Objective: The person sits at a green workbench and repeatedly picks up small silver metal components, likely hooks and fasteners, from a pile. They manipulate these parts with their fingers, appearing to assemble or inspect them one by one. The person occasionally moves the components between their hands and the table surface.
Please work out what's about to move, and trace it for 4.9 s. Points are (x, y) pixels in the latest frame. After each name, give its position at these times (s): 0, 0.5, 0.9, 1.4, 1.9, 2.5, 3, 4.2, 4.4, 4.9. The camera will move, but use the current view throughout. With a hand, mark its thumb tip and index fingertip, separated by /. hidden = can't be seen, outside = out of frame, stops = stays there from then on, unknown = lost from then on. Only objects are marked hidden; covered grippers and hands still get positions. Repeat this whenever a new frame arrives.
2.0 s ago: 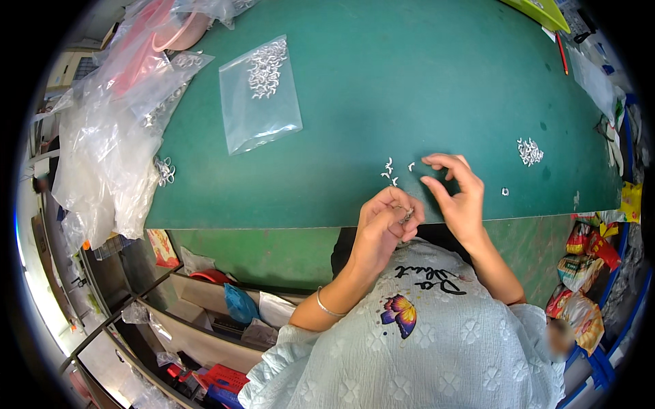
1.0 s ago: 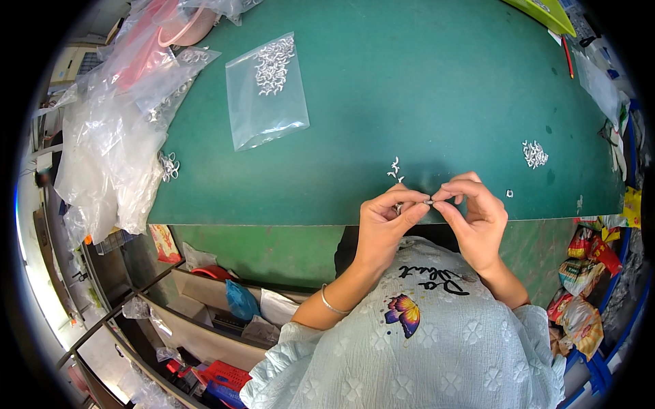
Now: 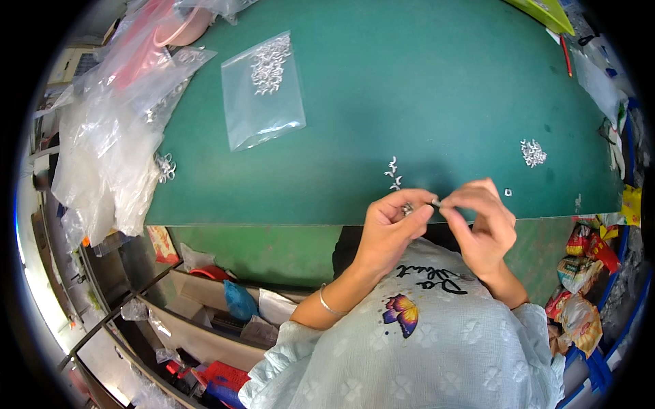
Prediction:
handful of silver hooks: (407, 209) (418, 214) (438, 224) (444, 223) (448, 223) (394, 216) (382, 206) hidden hidden (373, 217)
small silver hook: (436, 202) (487, 204) (484, 224) (487, 228) (489, 228) hidden hidden hidden hidden hidden
left hand: (425, 208)/(432, 199) (450, 223)/(452, 204) (472, 229)/(479, 217) (476, 231)/(482, 221) (478, 233)/(484, 226) (398, 218)/(405, 211) (403, 196)/(403, 184) (365, 191)/(379, 183) (362, 192)/(373, 184) (401, 205)/(398, 190)
right hand: (445, 206)/(456, 195) (492, 207)/(511, 184) (487, 229)/(511, 212) (482, 236)/(511, 218) (485, 238)/(513, 216) (415, 171)/(407, 152) (415, 189)/(414, 175) (485, 164)/(490, 149) (406, 190)/(403, 171) (416, 192)/(415, 173)

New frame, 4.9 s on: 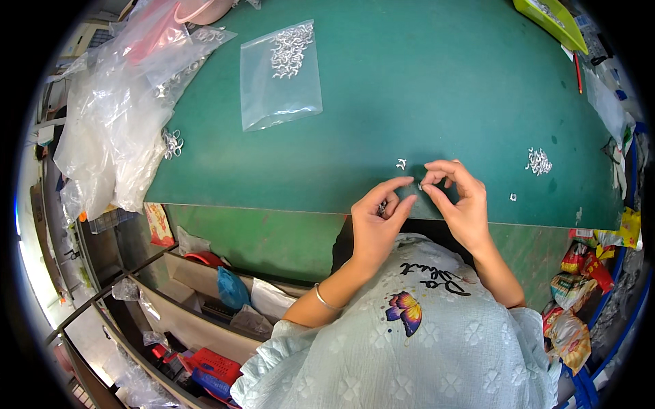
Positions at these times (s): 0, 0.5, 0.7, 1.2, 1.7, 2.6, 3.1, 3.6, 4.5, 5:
handful of silver hooks: (383, 208) (395, 208) (397, 211) hidden hidden hidden hidden (396, 214) hidden hidden
small silver hook: (421, 186) (430, 203) (432, 206) (529, 160) hidden hidden hidden hidden hidden hidden
small silver hook: hidden (403, 181) (403, 181) (403, 181) (402, 183) (424, 190) (425, 184) (437, 196) (538, 160) hidden
left hand: (411, 199)/(410, 183) (423, 204)/(425, 198) (427, 209)/(427, 202) (396, 197)/(392, 186) (387, 188)/(384, 180) (406, 183)/(404, 177) (410, 189)/(409, 181) (431, 205)/(427, 193) (394, 181)/(390, 168) (395, 179)/(389, 168)
right hand: (427, 187)/(428, 168) (434, 207)/(441, 185) (437, 211)/(446, 193) (533, 166)/(541, 154) (409, 187)/(405, 172) (425, 178)/(428, 163) (425, 189)/(426, 176) (443, 196)/(446, 181) (537, 164)/(543, 156) (410, 172)/(407, 157)

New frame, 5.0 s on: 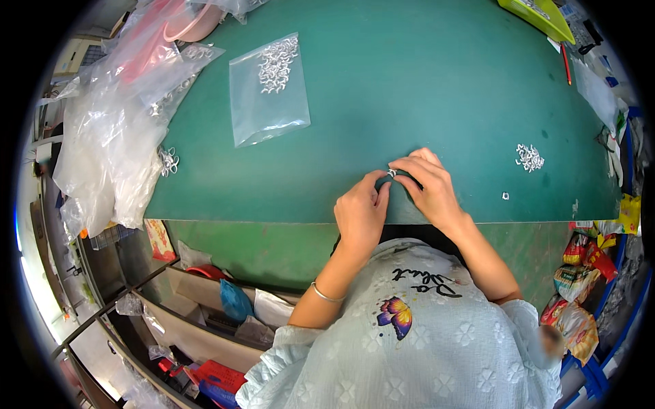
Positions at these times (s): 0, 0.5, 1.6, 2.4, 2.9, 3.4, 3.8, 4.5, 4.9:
handful of silver hooks: hidden hidden (374, 213) (378, 206) (380, 202) (388, 212) (389, 218) (390, 228) (396, 221)
small silver hook: (392, 171) (410, 166) hidden hidden hidden hidden hidden hidden hidden
small silver hook: hidden (391, 175) (391, 175) (399, 174) (424, 195) (432, 208) (440, 216) (441, 218) (441, 211)
left hand: (386, 186)/(380, 175) (393, 185)/(388, 174) (371, 208)/(376, 205) (399, 179)/(396, 168) (416, 198)/(414, 191) (423, 210)/(423, 207) (428, 224)/(425, 213) (432, 223)/(428, 213) (425, 208)/(433, 214)
right hand: (400, 178)/(396, 164) (418, 168)/(418, 158) (395, 181)/(394, 162) (418, 175)/(419, 156) (430, 196)/(437, 178) (437, 208)/(444, 181) (444, 215)/(455, 191) (448, 214)/(456, 191) (451, 208)/(452, 187)

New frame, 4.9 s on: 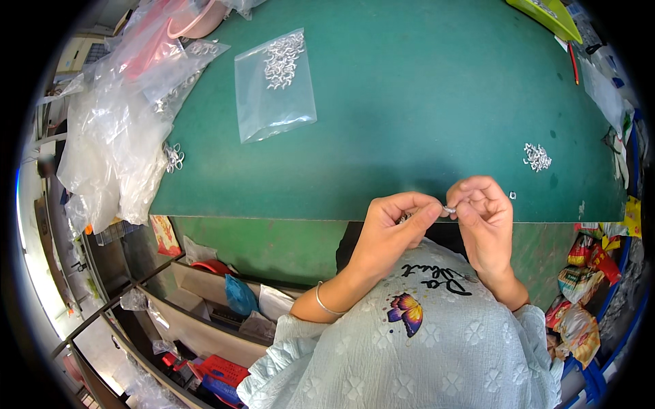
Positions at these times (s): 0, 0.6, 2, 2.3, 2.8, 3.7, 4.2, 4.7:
handful of silver hooks: (403, 219) (284, 158) hidden hidden hidden hidden hidden hidden
small silver ring clasp: (513, 195) (513, 195) (515, 192) (512, 199) (515, 202) (528, 220) (528, 228) (534, 233)
left hand: (432, 206)/(440, 212) (269, 150)/(270, 135) (480, 203)/(480, 184) (485, 176)/(495, 178) (504, 200)/(499, 170) (509, 220)/(518, 208) (503, 226)/(509, 214) (506, 230)/(513, 218)
right hand: (459, 207)/(460, 185) (546, 161)/(550, 154) (505, 191)/(511, 184) (501, 197)/(508, 190) (508, 205)/(513, 192) (515, 212)/(514, 195) (510, 229)/(526, 217) (516, 233)/(534, 224)

